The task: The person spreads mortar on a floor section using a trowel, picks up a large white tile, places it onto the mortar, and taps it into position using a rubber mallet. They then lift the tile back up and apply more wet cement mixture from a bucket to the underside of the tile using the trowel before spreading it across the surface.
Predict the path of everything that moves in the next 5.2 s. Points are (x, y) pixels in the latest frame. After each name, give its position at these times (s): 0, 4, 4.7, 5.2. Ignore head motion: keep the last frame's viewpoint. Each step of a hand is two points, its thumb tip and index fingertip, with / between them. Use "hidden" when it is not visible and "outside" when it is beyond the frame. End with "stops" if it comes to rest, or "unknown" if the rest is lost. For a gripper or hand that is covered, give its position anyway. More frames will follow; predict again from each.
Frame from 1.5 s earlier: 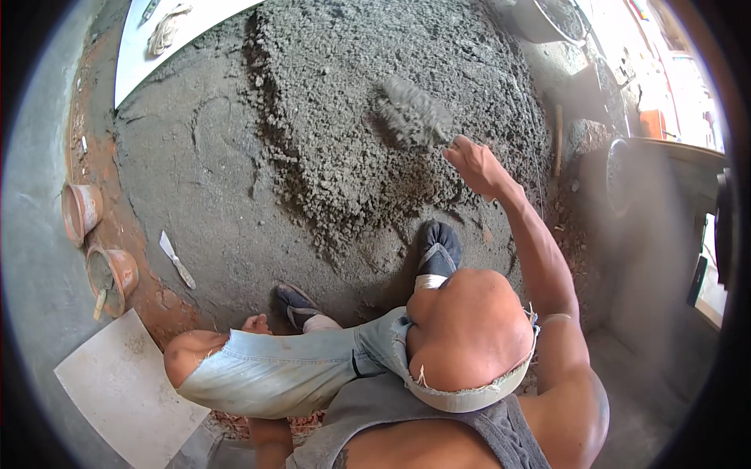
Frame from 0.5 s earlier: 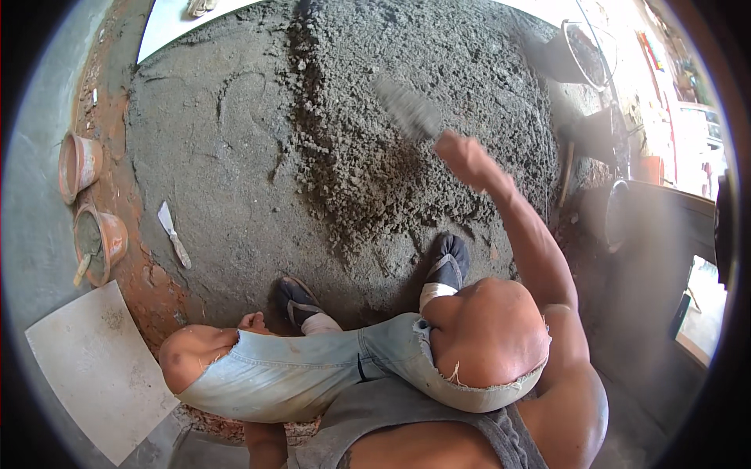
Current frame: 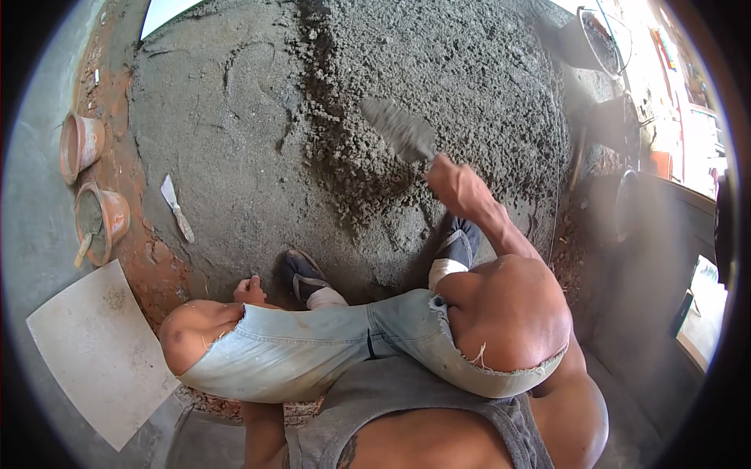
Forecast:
pointed trowel with wooden handle: (408, 137) (429, 133) (267, 123) (189, 152)
left hand: (255, 274)/(258, 280) (254, 290)/(259, 299) (334, 383)/(344, 378) (302, 462)/(305, 456)
right hand: (430, 174)/(442, 172) (452, 174)/(453, 159) (333, 131)/(324, 120) (287, 207)/(287, 193)

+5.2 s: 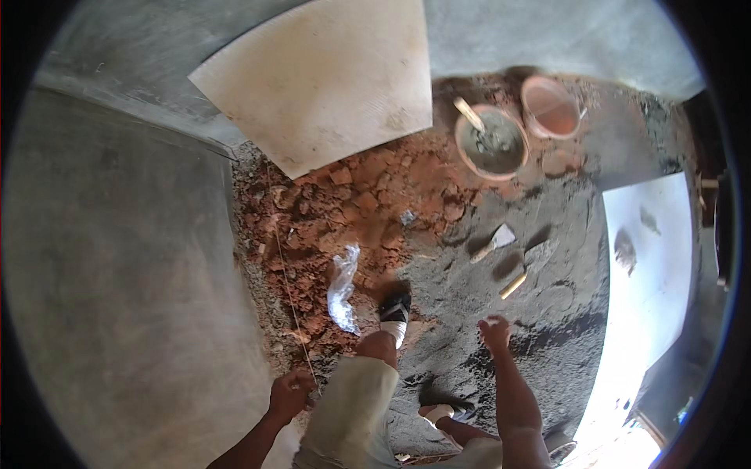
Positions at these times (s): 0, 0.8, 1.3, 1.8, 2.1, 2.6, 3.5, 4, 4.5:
large white marble-pattern tile: (329, 82) (330, 88) (363, 171) (360, 253) (333, 348) (448, 403) (532, 376) (541, 374) (537, 371)
left hand: (314, 380)/(313, 375) (200, 110)/(220, 116) (242, 177)/(255, 184) (221, 283)/(237, 291) (172, 335)/(181, 341) (380, 344)/(365, 337) (539, 334)/(527, 331) (547, 334)/(534, 331) (541, 331)/(527, 327)
right hand: (483, 320)/(488, 316) (453, 16)/(445, 35) (463, 87)/(471, 103) (493, 178)/(521, 194) (499, 359)/(506, 374) outside (514, 439)/(506, 442) (528, 433)/(516, 438) (524, 430)/(513, 434)

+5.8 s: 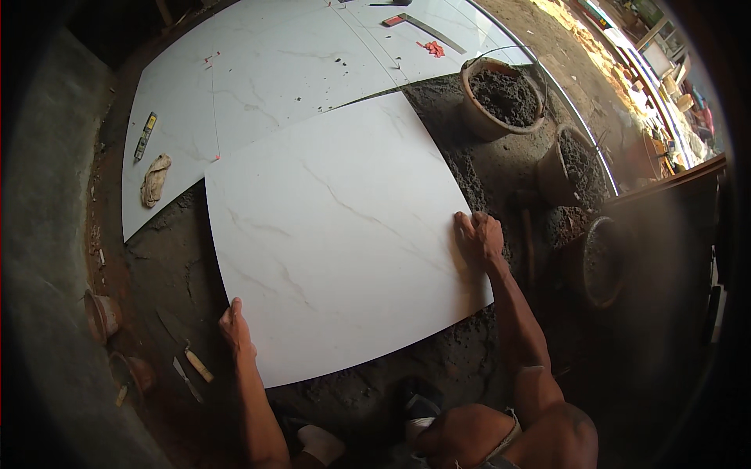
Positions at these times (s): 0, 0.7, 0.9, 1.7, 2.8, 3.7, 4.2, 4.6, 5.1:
large white marble-pattern tile: (340, 234) (354, 227) (358, 225) (353, 223) (355, 225) (361, 222) (358, 223) (347, 228) (347, 225)
left hand: (234, 295)/(243, 303) (255, 285)/(262, 296) (256, 279)/(264, 293) (240, 273)/(249, 282) (250, 275)/(259, 289) (256, 277)/(270, 295) (258, 275)/(253, 291) (314, 264)/(283, 240) (337, 253)/(300, 234)
right hand: (462, 212)/(476, 227) (476, 193)/(489, 210) (476, 197)/(490, 213) (505, 304)/(512, 295) (500, 223)/(507, 246) (504, 223)/(512, 245) (500, 230)/(511, 240) (385, 164)/(410, 106) (261, 169)/(262, 131)

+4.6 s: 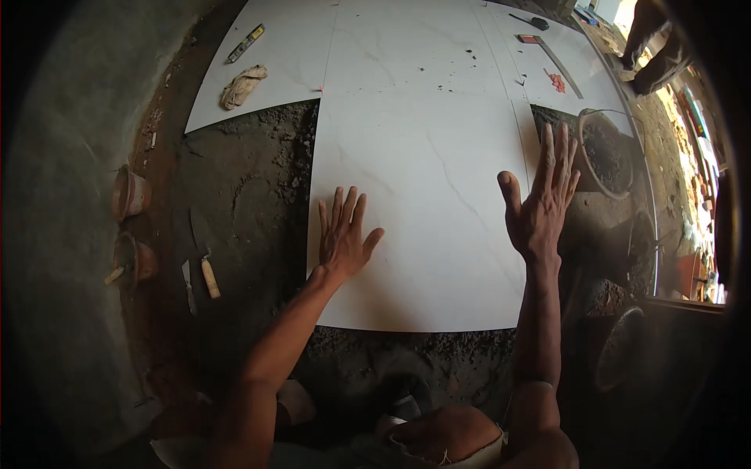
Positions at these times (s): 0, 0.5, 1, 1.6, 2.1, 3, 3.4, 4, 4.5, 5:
large white marble-pattern tile: (422, 209) (422, 206) (431, 200) (439, 207) (440, 224) (430, 209) (432, 207) (432, 207) (434, 212) (431, 214)
rubber mallet with wooden handle: (586, 301) (586, 301) (586, 301) (586, 301) (584, 307) (500, 221) (415, 158) (367, 133) (487, 172) (504, 164)
left hand: (381, 229)/(360, 193) (406, 227)/(378, 194) (419, 224)/(389, 190) (410, 218)/(384, 184) (296, 239)/(287, 249) (407, 200)/(381, 167) (416, 201)/(387, 167) (413, 201)/(384, 169) (420, 166)/(395, 134) (428, 119)/(406, 88)
right hand: (504, 166)/(547, 126) (367, 116)/(382, 81) (354, 128)/(369, 98) (428, 178)/(451, 146) (573, 315)/(585, 312) (504, 268)/(520, 240) (451, 204)/(451, 171) (414, 173)/(406, 140) (483, 232)/(501, 198) (492, 224)/(511, 197)

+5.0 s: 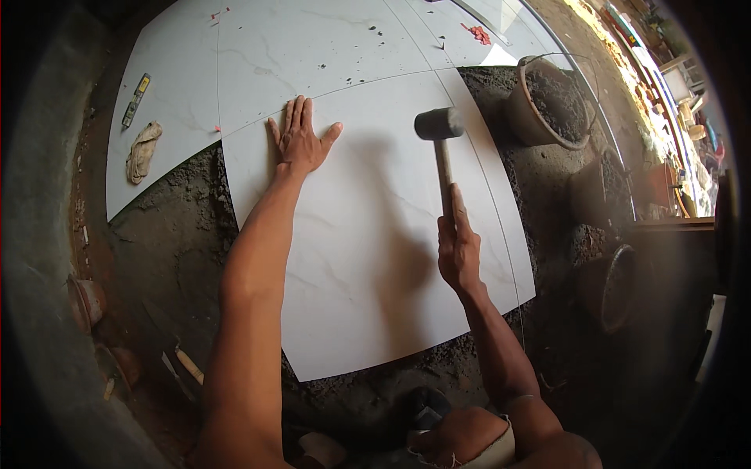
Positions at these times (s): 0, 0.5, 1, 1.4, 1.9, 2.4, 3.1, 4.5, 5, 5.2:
large white marble-pattern tile: (375, 220) (364, 217) (384, 225) (376, 218) (370, 226) (379, 222) (375, 219) (392, 217) stops
rubber mallet with wooden handle: (444, 164) (468, 161) (564, 323) (530, 324) (478, 157) (457, 128) (442, 150) (200, 320) (210, 312) (213, 332)
left hand: (340, 123)/(306, 95) (335, 120)/(312, 93) (376, 107)/(355, 77) (383, 111)/(360, 81) (388, 112)/(363, 83) (395, 112)/(369, 83) (387, 112)/(365, 82) (318, 148)/(290, 104) stops
right hand: (445, 220)/(457, 185) (443, 215)/(463, 186) (543, 344)/(531, 346) (524, 344)/(518, 347) (475, 217)/(482, 217) (462, 181)/(472, 185) (452, 193)/(463, 195) (262, 338)/(227, 311) (280, 341)/(251, 310) (286, 361)/(250, 326)

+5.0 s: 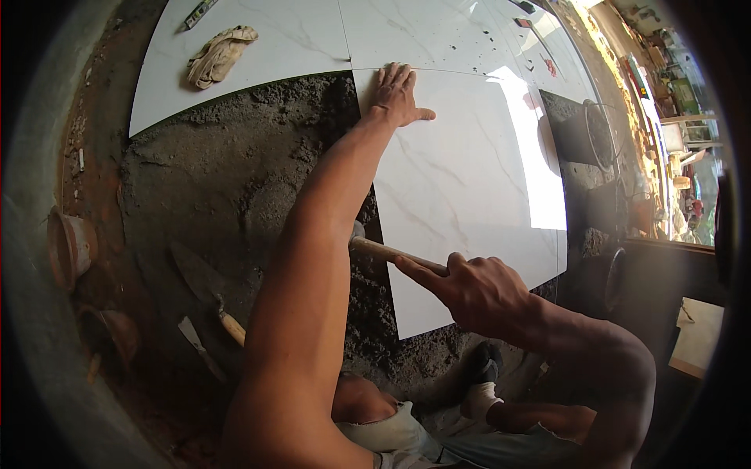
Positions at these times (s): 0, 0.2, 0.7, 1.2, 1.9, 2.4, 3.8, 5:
large white marble-pattern tile: (464, 188) (464, 189) (457, 190) (449, 191) (448, 192) (447, 189) (445, 202) (452, 190)
rubber mallet with wooden handle: (381, 252) (378, 278) (403, 265) (485, 198) (522, 163) (535, 139) (550, 143) (546, 216)
right hand: (446, 285)/(411, 253) (449, 306)/(421, 269) (451, 310)/(420, 281) (501, 266)/(506, 228) (517, 205)/(530, 179) (532, 176)/(545, 154) (533, 181)/(550, 162) (533, 258)/(553, 237)

